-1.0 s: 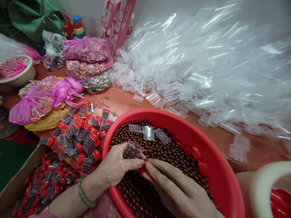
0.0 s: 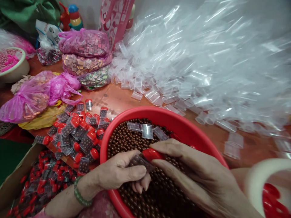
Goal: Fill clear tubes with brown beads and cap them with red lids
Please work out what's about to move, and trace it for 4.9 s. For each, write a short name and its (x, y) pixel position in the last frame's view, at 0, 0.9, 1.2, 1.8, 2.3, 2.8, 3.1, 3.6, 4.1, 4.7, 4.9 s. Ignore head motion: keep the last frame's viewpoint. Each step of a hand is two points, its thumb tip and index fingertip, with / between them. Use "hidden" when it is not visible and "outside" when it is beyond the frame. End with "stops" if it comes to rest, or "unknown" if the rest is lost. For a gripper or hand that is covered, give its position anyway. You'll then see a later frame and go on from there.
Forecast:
clear plastic tube: (141, 162) (136, 156) (136, 159) (136, 157) (133, 156) (137, 160) (138, 162) (136, 161) (136, 163) (79, 133) (68, 127)
red plastic lid: (152, 156) (159, 154) (146, 151) (144, 150) (138, 150) (143, 155) (143, 156) (139, 154) (137, 156) (78, 125) (67, 118)
left hand: (151, 170)/(150, 172) (152, 161)/(148, 162) (151, 166)/(150, 164) (151, 166)/(149, 165) (144, 163)/(147, 164) (146, 170)/(148, 170) (147, 172)/(154, 168) (148, 169)/(153, 168) (149, 167)/(155, 170) (90, 128)/(84, 114) (117, 141)/(120, 131)
right hand: (155, 159)/(151, 153) (169, 163)/(159, 153) (157, 159)/(148, 151) (149, 156)/(142, 149) (131, 172)/(138, 147) (143, 162)/(139, 149) (147, 162)/(140, 152) (131, 170)/(139, 143) (132, 171)/(136, 147) (144, 129)/(148, 130) (151, 132)/(149, 129)

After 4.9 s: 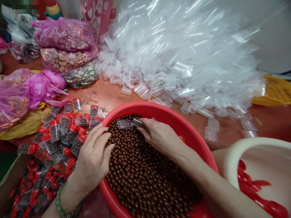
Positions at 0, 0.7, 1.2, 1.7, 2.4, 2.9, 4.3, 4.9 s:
clear plastic tube: (137, 124) (142, 139) (129, 154) (133, 155) (131, 173) (121, 158) (127, 154) (149, 170)
red plastic lid: hidden hidden hidden hidden hidden hidden (164, 145) (164, 170)
left hand: (109, 143)/(111, 132) (116, 145)/(120, 146) (115, 151)/(123, 137) (136, 162)/(146, 152) (143, 181)/(143, 172) (136, 164)/(131, 154) (132, 158)/(133, 144) (168, 180)/(163, 172)
right hand: (141, 127)/(140, 125) (145, 141)/(140, 142) (131, 160)/(123, 155) (136, 168)/(127, 160) (144, 193)/(137, 181) (179, 169)/(167, 158) (168, 158)/(167, 161) (170, 182)/(153, 162)

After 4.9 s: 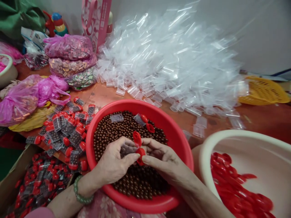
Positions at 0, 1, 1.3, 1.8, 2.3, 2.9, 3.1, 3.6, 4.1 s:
clear plastic tube: (129, 150) (121, 151) (124, 153) (128, 153) (127, 159) (126, 158) (125, 155) (122, 157) hidden
red plastic lid: (139, 149) (137, 154) (135, 156) (142, 153) (130, 152) (129, 152) (126, 150) (122, 152) hidden
left hand: (141, 156)/(138, 151) (140, 160)/(136, 156) (139, 162)/(137, 158) (146, 165)/(137, 160) (148, 175)/(139, 170) (147, 175)/(132, 175) (146, 170)/(136, 167) (140, 173)/(137, 169) (80, 127)/(74, 116)
right hand: (141, 156)/(133, 145) (144, 157)/(139, 146) (140, 162)/(132, 153) (145, 151)/(141, 144) (135, 154)/(129, 151) (125, 181)/(125, 150) (119, 171)/(121, 144) (118, 169)/(114, 147) (129, 122)/(126, 118)

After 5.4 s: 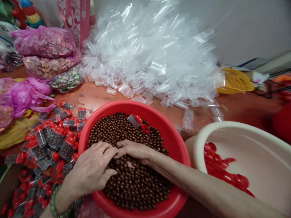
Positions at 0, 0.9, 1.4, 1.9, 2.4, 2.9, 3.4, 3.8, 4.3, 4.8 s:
clear plastic tube: hidden (121, 155) (112, 153) (124, 174) (119, 165) (119, 161) (121, 159) (117, 158) (118, 155) (118, 154)
red plastic lid: (143, 125) (140, 124) (128, 162) (132, 162) (140, 152) (121, 151) (130, 149) (121, 149) (118, 148) (117, 147)
left hand: (113, 168)/(118, 157) (123, 162)/(127, 159) (123, 155)/(122, 153) (133, 173)/(136, 165) (136, 173)/(131, 169) (132, 174)/(124, 173) (129, 170)/(127, 164) (129, 173)/(127, 163) (125, 165)/(124, 161) (124, 165)/(120, 164)
right hand: (113, 157)/(117, 156) (141, 130)/(144, 129) (129, 168)/(128, 163) (130, 156)/(127, 148) (137, 152)/(136, 146) (117, 153)/(123, 151) (128, 152)/(131, 149) (122, 151)/(123, 148) (118, 150)/(119, 148) (116, 149)/(116, 148)

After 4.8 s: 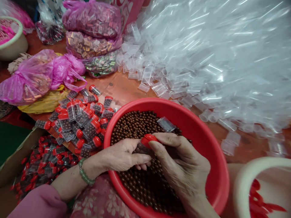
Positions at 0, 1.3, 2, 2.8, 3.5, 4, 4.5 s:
clear plastic tube: (144, 149) (139, 144) (138, 144) (134, 150) (132, 150) (106, 129) (84, 111)
red plastic lid: (150, 141) (147, 138) (143, 138) (139, 139) (133, 140) (109, 120) (89, 103)
clear plastic tube: (166, 125) (166, 125) (166, 125) (166, 125) (166, 125) (163, 121) (162, 130)
left hand: (155, 161)/(150, 158) (162, 152)/(149, 156) (166, 158)/(147, 156) (136, 121)/(146, 154) unknown
right hand: (151, 143)/(152, 141) (149, 142)/(152, 139) (139, 155)/(145, 136) (132, 151)/(139, 131) (129, 152)/(131, 133) (165, 124)/(163, 116) (160, 135)/(156, 125)

